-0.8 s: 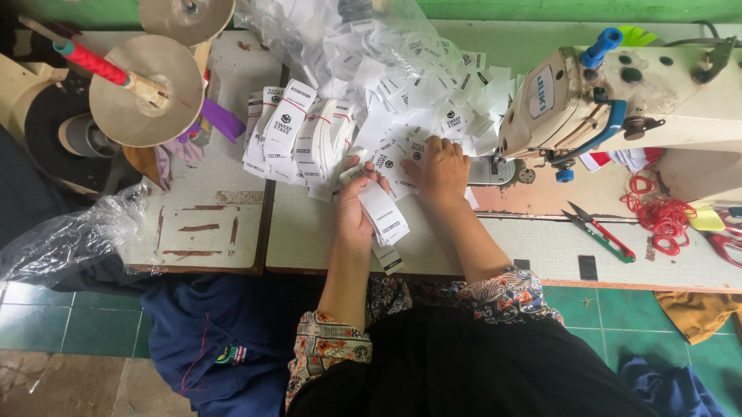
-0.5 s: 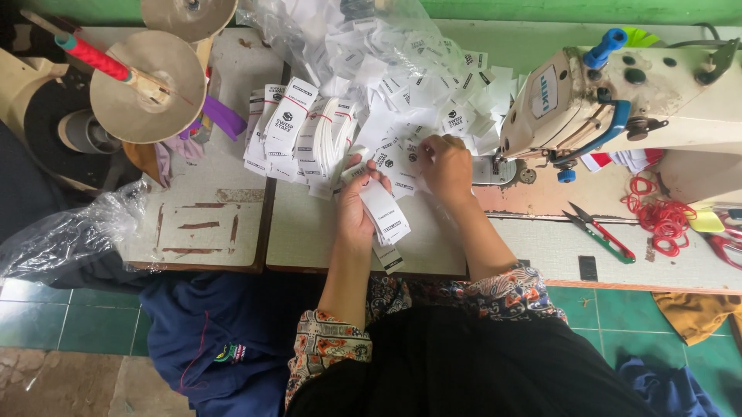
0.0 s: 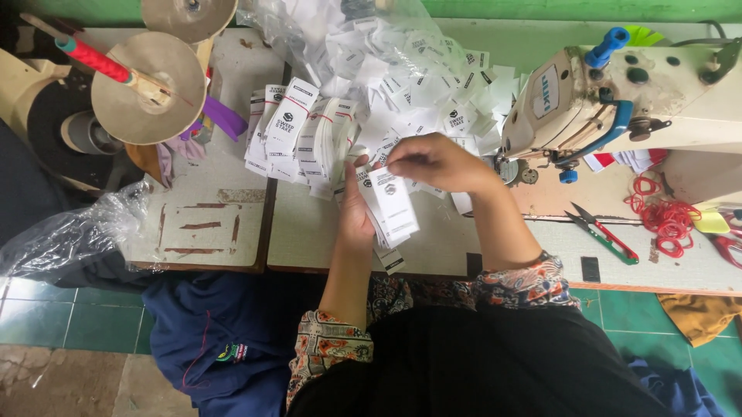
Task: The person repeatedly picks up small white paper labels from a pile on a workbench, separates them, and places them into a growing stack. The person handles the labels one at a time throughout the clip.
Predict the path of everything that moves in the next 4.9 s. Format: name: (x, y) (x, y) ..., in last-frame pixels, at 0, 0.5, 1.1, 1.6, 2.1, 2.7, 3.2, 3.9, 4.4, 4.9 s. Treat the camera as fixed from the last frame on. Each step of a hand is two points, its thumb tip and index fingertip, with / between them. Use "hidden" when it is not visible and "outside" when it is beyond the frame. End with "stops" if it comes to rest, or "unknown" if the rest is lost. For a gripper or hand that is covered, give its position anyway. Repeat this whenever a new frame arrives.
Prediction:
white printed label: (393, 200) (382, 207) (376, 201) hidden hidden hidden hidden hidden hidden hidden
white printed label: hidden hidden (396, 157) (375, 191) (378, 202) (375, 204) (374, 200) hidden hidden hidden
white printed label: hidden hidden hidden hidden hidden (388, 146) (377, 154) (375, 199) (377, 199) hidden
white printed label: hidden hidden hidden hidden (401, 171) (401, 171) (401, 171) (401, 171) (399, 165) (393, 208)
left hand: (351, 164)/(365, 158) (364, 164)/(363, 153) (348, 164)/(359, 159) (328, 164)/(353, 156) (353, 163)/(356, 158) (350, 166)/(355, 160) (339, 162)/(356, 157) (347, 161)/(355, 158) (352, 164)/(357, 160) (346, 163)/(372, 158)
right hand: (391, 166)/(385, 166) (385, 143)/(376, 133) (394, 174)/(403, 158) (376, 179)/(379, 159) (410, 145)/(406, 136) (400, 162)/(392, 156) (400, 157)/(391, 137) (424, 154)/(420, 155) (400, 179)/(411, 182) (406, 179)/(371, 175)

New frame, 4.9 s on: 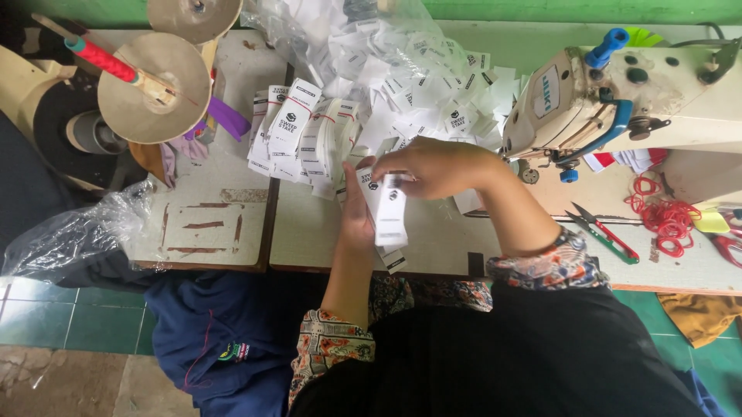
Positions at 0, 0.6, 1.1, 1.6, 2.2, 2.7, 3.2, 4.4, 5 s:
white printed label: hidden hidden (409, 153) (412, 149) (387, 207) (389, 209) (386, 197) hidden hidden
white printed label: hidden hidden hidden hidden hidden hidden (396, 148) (384, 200) (385, 197)
left hand: (345, 165)/(371, 160) (368, 161)/(378, 169) (345, 164)/(362, 159) (374, 170)/(370, 158) (354, 165)/(389, 158) (372, 167)/(390, 166) (388, 171)/(391, 171) (357, 169)/(390, 174) (390, 178)/(398, 174)
right hand: (404, 180)/(370, 177) (368, 170)/(365, 175) (424, 174)/(418, 162) (426, 168)/(417, 166) (383, 178)/(372, 176) (376, 183)/(365, 171) (403, 151)/(389, 137) (382, 167)/(371, 167) (381, 154)/(371, 153)

